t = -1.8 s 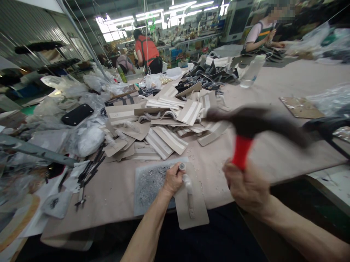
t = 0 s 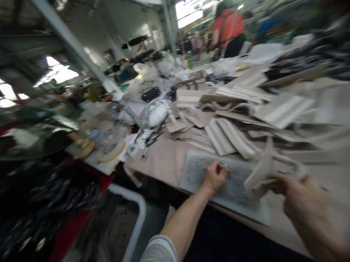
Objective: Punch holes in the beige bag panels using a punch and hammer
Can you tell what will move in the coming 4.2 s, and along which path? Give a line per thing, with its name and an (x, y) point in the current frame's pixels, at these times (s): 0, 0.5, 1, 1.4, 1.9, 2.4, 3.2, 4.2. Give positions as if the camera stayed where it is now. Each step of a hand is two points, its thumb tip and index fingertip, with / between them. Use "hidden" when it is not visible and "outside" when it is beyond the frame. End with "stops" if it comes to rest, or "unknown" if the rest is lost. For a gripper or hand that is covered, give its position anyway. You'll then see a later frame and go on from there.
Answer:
metal hole punch wrapped in white: (223, 167) (220, 166) (218, 165) (220, 161) (220, 161) (225, 156) (237, 159) (241, 163)
beige bag panel with handle: (172, 239) outside hidden hidden hidden hidden hidden hidden
beige bag panel with handle: (241, 140) (241, 140) (241, 140) (241, 140) (246, 132) (243, 199) (239, 191) (247, 196)

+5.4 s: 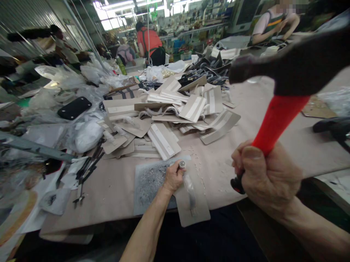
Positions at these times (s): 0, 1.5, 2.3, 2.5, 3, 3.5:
claw hammer with red and black handle: (271, 131) (226, 180) (221, 174) (224, 177) (225, 158) (263, 135)
metal hole punch wrapped in white: (182, 166) (171, 158) (179, 160) (180, 160) (182, 162) (182, 162)
left hand: (183, 170)/(185, 167) (178, 161)/(174, 157) (184, 163)/(182, 159) (184, 163)/(183, 160) (184, 165)/(186, 163) (184, 166)/(186, 164)
right hand: (236, 154)/(234, 158) (185, 182)/(187, 169) (218, 179)/(221, 172) (223, 181)/(226, 179) (218, 166)/(223, 173) (233, 157)/(236, 163)

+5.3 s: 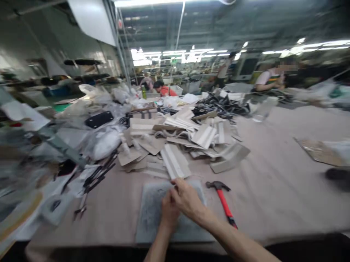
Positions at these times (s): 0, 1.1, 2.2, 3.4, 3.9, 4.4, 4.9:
claw hammer with red and black handle: (227, 211) (227, 211) (227, 211) (226, 194) (224, 198) (222, 203) (250, 224)
metal hole punch wrapped in white: hidden (168, 190) (189, 185) (191, 189) (191, 191) (190, 192) (192, 188)
beige bag panel with handle: (176, 162) (197, 199) (202, 228) (204, 232) (204, 232) (204, 232) (207, 231)
left hand: (179, 192)/(178, 191) (176, 191)/(174, 192) (193, 189)/(192, 187) (193, 195)/(195, 192) (193, 195)/(195, 192) (194, 194)/(195, 191) (197, 193)/(193, 188)
right hand: (173, 191)/(170, 185) (204, 197)/(197, 191) (205, 222)/(203, 224) (226, 201)/(230, 206) unknown

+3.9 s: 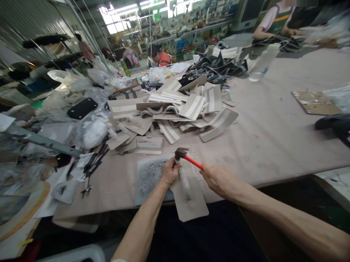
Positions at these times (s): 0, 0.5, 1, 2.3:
claw hammer with red and black handle: (203, 163) (202, 167) (228, 179) (228, 179)
metal hole punch wrapped in white: (178, 162) (177, 163) (178, 159) (161, 163)
left hand: (180, 165)/(181, 162) (180, 164)/(181, 161) (183, 163)/(180, 159) (165, 163)/(163, 160)

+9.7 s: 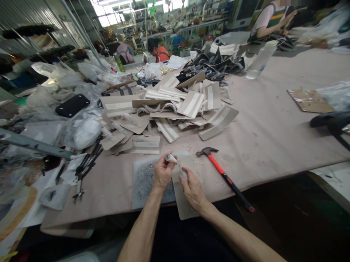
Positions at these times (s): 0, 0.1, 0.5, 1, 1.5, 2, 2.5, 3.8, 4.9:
claw hammer with red and black handle: (225, 175) (225, 175) (225, 175) (225, 175) (225, 175) (225, 175) (225, 175) (223, 172) (221, 150)
metal hole punch wrapped in white: (171, 158) (175, 158) (178, 159) (180, 161) (180, 160) (179, 160) (181, 159) (181, 163) (180, 162)
left hand: (175, 161)/(171, 155) (179, 160)/(176, 155) (182, 161)/(180, 158) (183, 164)/(183, 160) (183, 163)/(183, 159) (183, 161)/(180, 158) (184, 161)/(181, 157) (184, 165)/(183, 160) (182, 166)/(184, 163)
right hand: (183, 176)/(182, 168) (183, 178)/(182, 170) (183, 183)/(183, 175) (185, 182)/(184, 172) (230, 168)/(230, 163) (230, 163)/(231, 163) (231, 161)/(231, 163) (222, 173)/(222, 172) (220, 158)/(224, 163)

